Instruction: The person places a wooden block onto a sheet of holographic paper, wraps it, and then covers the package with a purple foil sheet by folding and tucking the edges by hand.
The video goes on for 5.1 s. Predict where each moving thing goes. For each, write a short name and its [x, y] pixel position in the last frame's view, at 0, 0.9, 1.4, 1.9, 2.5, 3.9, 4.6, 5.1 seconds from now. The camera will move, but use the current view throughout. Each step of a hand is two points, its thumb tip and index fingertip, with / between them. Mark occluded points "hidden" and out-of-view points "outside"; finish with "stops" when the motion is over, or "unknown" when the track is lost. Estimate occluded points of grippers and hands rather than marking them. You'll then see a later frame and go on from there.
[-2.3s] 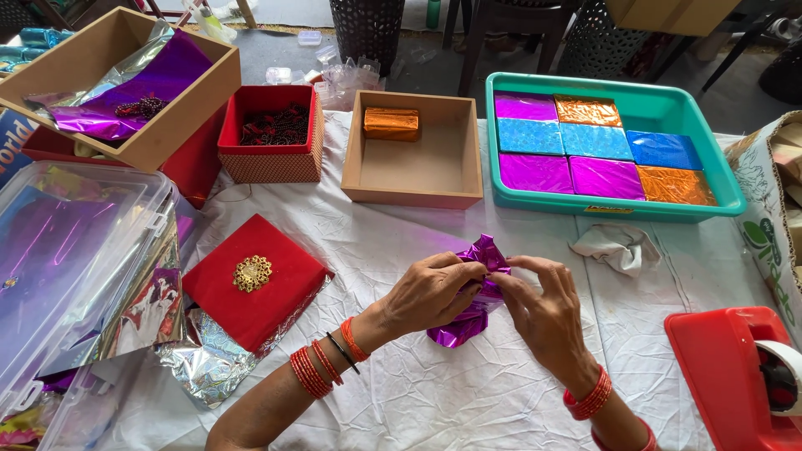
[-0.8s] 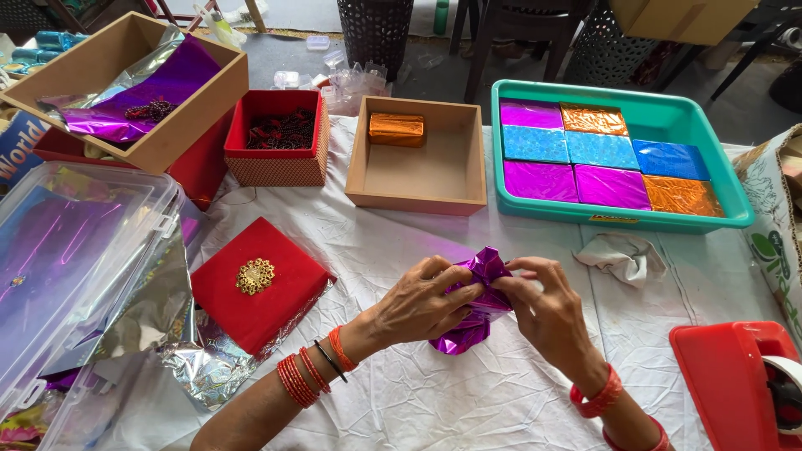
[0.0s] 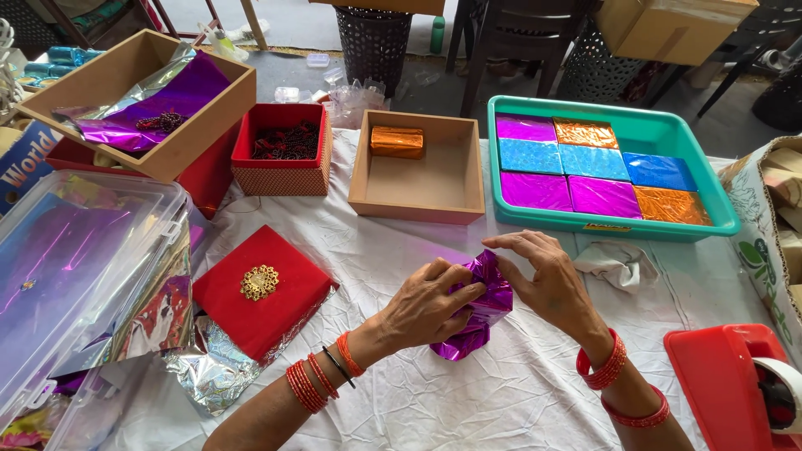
left hand: [465, 314]/[483, 286] [465, 312]/[480, 288] [472, 317]/[478, 284] [473, 314]/[472, 291] [467, 310]/[471, 304] [481, 309]/[475, 283] [482, 311]/[469, 260] [479, 311]/[477, 273]
right hand: [496, 264]/[487, 242] [523, 277]/[522, 268] [496, 274]/[492, 265] [491, 306]/[490, 295] [492, 312]/[491, 303] [487, 323]/[481, 311] [489, 298]/[491, 253] [491, 315]/[479, 281]

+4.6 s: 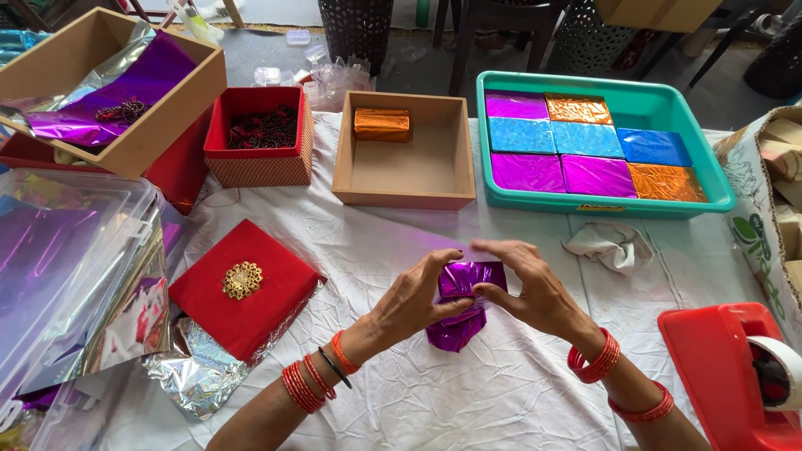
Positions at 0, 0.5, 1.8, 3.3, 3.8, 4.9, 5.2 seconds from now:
left hand: [471, 305]/[456, 252] [468, 305]/[465, 266] [467, 301]/[454, 284] [470, 301]/[467, 279] [469, 303]/[470, 287] [469, 300]/[464, 289] [472, 299]/[463, 288]
right hand: [478, 292]/[479, 244] [480, 308]/[467, 274] [486, 296]/[484, 273] [484, 303]/[484, 281] [484, 301]/[482, 288] [482, 303]/[481, 296] [485, 300]/[481, 300]

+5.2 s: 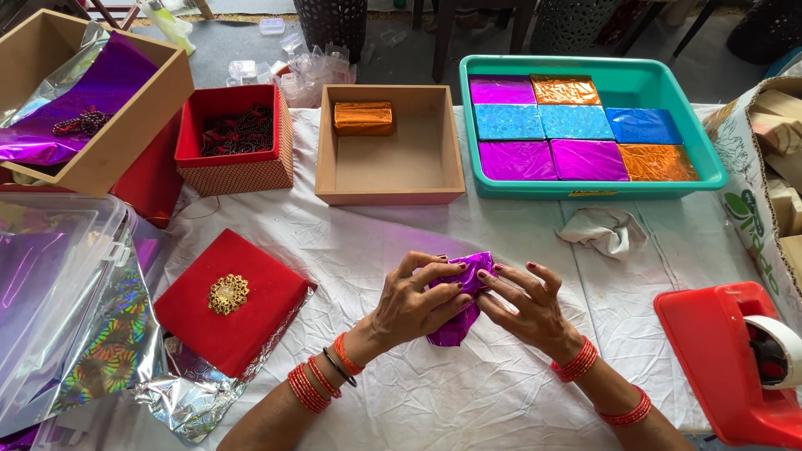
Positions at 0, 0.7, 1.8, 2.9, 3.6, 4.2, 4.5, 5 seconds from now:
left hand: [468, 301]/[459, 290] [469, 316]/[462, 290] [463, 301]/[461, 288] [458, 298]/[459, 301] [454, 309]/[458, 295] [466, 300]/[459, 284] [466, 301]/[458, 259] [466, 305]/[465, 277]
right hand: [483, 299]/[477, 301] [482, 294]/[482, 293] [484, 301]/[473, 293] [481, 310]/[472, 306] [475, 312]/[472, 315] [478, 305]/[478, 301] [509, 323]/[502, 306] [491, 303]/[481, 286]

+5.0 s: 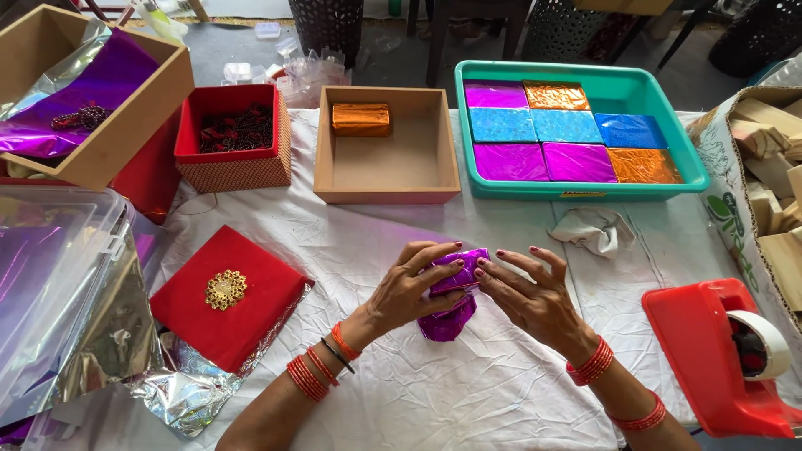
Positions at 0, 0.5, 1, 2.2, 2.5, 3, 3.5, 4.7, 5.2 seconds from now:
left hand: [461, 297]/[460, 269] [460, 298]/[467, 277] [462, 299]/[461, 285] [462, 303]/[457, 268] [463, 303]/[463, 270] [465, 304]/[466, 271] [461, 302]/[467, 272] [458, 301]/[458, 272] [458, 300]/[460, 278]
right hand: [485, 295]/[476, 278] [483, 291]/[476, 277] [482, 292]/[476, 277] [485, 260]/[470, 235] [476, 262]/[464, 243] [479, 251]/[472, 242] [483, 260]/[479, 250] [474, 292]/[472, 285] [480, 292]/[477, 278]

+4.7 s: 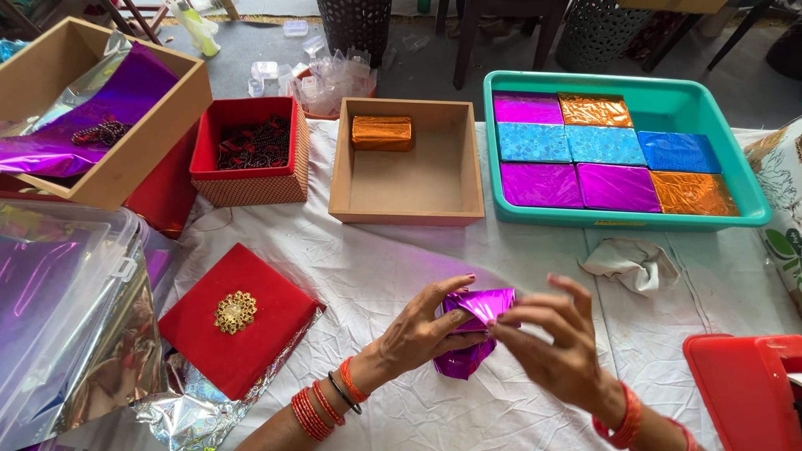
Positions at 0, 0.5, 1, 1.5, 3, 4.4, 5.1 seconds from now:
left hand: [475, 342]/[476, 311] [475, 341]/[478, 318] [478, 343]/[465, 328] [474, 339]/[478, 317] [481, 336]/[480, 303] [482, 335]/[470, 304] [484, 330]/[472, 301]
right hand: [493, 339]/[491, 333] [499, 337]/[497, 324] [499, 336]/[496, 319] [490, 345]/[484, 338] [512, 337]/[499, 326] [514, 317]/[500, 311] [550, 343]/[553, 325]

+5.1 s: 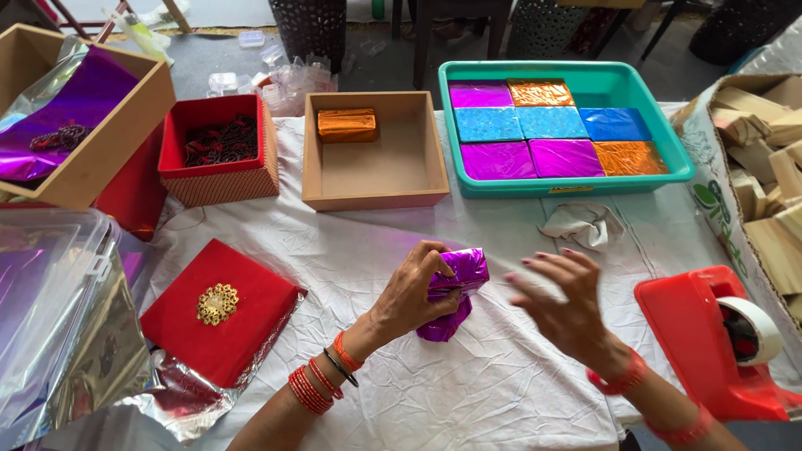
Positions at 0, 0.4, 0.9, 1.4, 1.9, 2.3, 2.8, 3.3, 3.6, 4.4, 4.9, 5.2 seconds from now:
strip of clear tape: hidden hidden hidden [797, 379] [790, 384] [785, 399] [785, 397] outside outside hidden hidden hidden
right hand: [516, 300]/[518, 281] outside [771, 402]/[775, 396] outside/[800, 386] outside outside outside outside outside [793, 437]/[772, 424] [775, 430]/[757, 420] [749, 439]/[736, 432]

